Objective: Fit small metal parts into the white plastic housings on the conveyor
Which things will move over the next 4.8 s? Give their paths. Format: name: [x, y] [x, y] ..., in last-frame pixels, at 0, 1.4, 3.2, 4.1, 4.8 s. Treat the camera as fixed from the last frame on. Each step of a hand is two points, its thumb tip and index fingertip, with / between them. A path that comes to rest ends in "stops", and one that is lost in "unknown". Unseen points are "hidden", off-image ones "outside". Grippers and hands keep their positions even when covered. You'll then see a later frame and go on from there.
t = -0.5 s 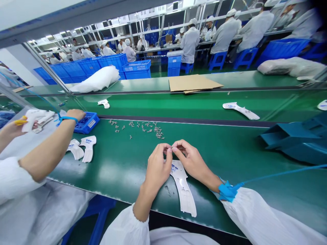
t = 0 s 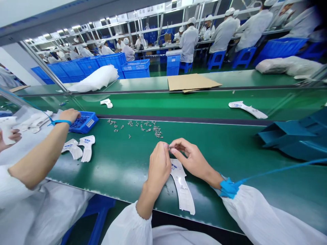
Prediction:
left hand: [166, 146]/[170, 152] [172, 151]/[174, 150] [179, 185]/[179, 167] [176, 185]/[177, 170] [168, 170]/[172, 168]
right hand: [173, 148]/[170, 146] [175, 147]/[174, 146] [264, 113]/[262, 107] [168, 140]/[166, 139] [169, 167]/[173, 172]

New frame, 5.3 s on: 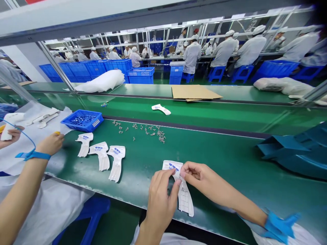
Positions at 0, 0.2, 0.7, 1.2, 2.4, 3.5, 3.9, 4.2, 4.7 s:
white plastic housing with blue print: [181, 186] [181, 186] [181, 186] [181, 186] [181, 186] [181, 186] [176, 176] [179, 136] [218, 111]
white plastic housing with blue print: [117, 161] [117, 161] [117, 161] [117, 161] [117, 161] [117, 161] [117, 161] [116, 159] [146, 168]
small metal spring contact: [180, 174] [182, 190] hidden hidden hidden hidden hidden hidden hidden
left hand: [176, 181]/[177, 171] [189, 203]/[181, 177] [189, 204]/[182, 177] [187, 199]/[178, 177] [182, 184]/[184, 185] [186, 198]/[178, 176] [176, 192]/[174, 173] [126, 178]/[126, 166] [147, 191]/[154, 178]
right hand: [179, 174]/[182, 181] [184, 188]/[191, 196] [184, 188]/[185, 186] [163, 143]/[166, 142] [182, 181]/[182, 183] [183, 184]/[185, 182] [179, 180]/[188, 175] [189, 136]/[193, 137] [177, 130]/[175, 129]

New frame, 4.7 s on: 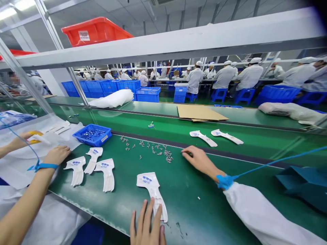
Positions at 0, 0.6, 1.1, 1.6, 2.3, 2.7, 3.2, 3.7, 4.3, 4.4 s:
white plastic housing with blue print: [153, 192] [172, 197] [178, 200] stops
left hand: [154, 222]/[161, 205] [174, 231]/[182, 214] [186, 222]/[175, 188] [189, 225]/[176, 190] stops
right hand: [186, 151]/[184, 150] [184, 161]/[182, 163] [181, 202]/[181, 210] [181, 201]/[182, 208] [178, 164]/[174, 163] [171, 158]/[173, 160] [174, 163]/[173, 160] [189, 172]/[190, 174] [187, 208]/[185, 210] [186, 207]/[185, 210]

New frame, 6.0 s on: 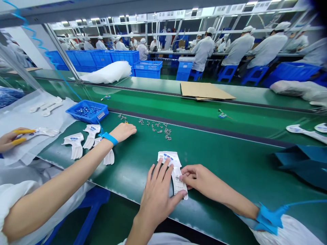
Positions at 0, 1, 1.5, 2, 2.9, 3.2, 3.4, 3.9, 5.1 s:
white plastic housing with blue print: [176, 172] [215, 107] [263, 120] stops
white plastic housing with blue print: [108, 154] [128, 156] [150, 164] [177, 173] [178, 176] stops
small metal spring contact: hidden hidden hidden hidden hidden [182, 165] [177, 186] [180, 184] hidden
left hand: [184, 191]/[175, 165] [142, 181]/[143, 172] unknown
right hand: [178, 178]/[179, 181] [204, 121]/[199, 118] [176, 140]/[172, 138] [183, 140]/[175, 136] [192, 151]/[187, 151] [183, 166]/[182, 169] [177, 184]/[178, 187] [178, 181]/[180, 188] [180, 153]/[178, 154]

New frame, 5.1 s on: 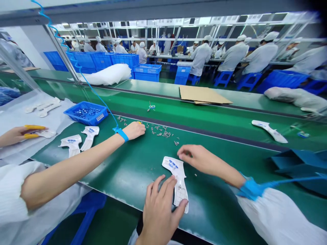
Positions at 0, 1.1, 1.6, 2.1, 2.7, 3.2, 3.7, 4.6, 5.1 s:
white plastic housing with blue print: [178, 180] [178, 180] [178, 180] [178, 180] [178, 180] [177, 152] [184, 111] [242, 125] [242, 125]
white plastic housing with blue print: [90, 136] [90, 136] [90, 136] [90, 136] [90, 136] [90, 136] [90, 136] [135, 160] [174, 181]
white plastic housing with blue print: [73, 145] [73, 145] [73, 145] [73, 145] [73, 145] [73, 145] [73, 145] [117, 168] [137, 173]
small metal spring contact: hidden [181, 190] [181, 190] [181, 185] [179, 183] hidden hidden hidden hidden
left hand: [182, 198]/[179, 181] [178, 194]/[184, 191] [178, 195]/[182, 194] [182, 203]/[183, 192] [177, 198]/[179, 187] [150, 178]/[152, 168] [107, 154]/[99, 148] [139, 177]/[136, 162] [173, 198]/[176, 189]
right hand: [179, 156]/[177, 157] [181, 188]/[184, 198] [181, 188]/[185, 194] [183, 185]/[187, 190] [179, 180]/[180, 176] [177, 152]/[176, 159] [183, 116]/[182, 115] [181, 148]/[174, 142] [182, 146]/[179, 147]

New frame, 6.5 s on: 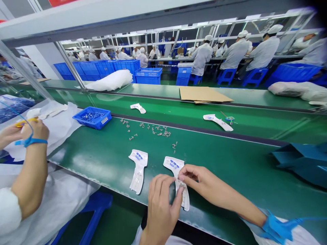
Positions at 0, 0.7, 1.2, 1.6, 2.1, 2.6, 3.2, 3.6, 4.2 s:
white plastic housing with blue print: [180, 178] [180, 178] [180, 178] [180, 178] [180, 178] [180, 178] [180, 178] [180, 178] [210, 136]
small metal spring contact: hidden hidden hidden [179, 151] [183, 187] [183, 187] [183, 184] [183, 184] hidden
left hand: [178, 189]/[177, 180] [186, 197]/[179, 178] [184, 197]/[178, 178] [185, 197]/[178, 178] [186, 200]/[180, 179] [190, 203]/[180, 179] [189, 200]/[179, 177] [188, 198]/[180, 176] [149, 178]/[148, 164]
right hand: [178, 176]/[180, 183] [182, 182]/[186, 187] [181, 150]/[176, 147] [180, 151]/[179, 152] [182, 187]/[188, 191] [181, 188]/[189, 191] [182, 180]/[187, 184] [182, 182]/[184, 187] [215, 137]/[213, 137]

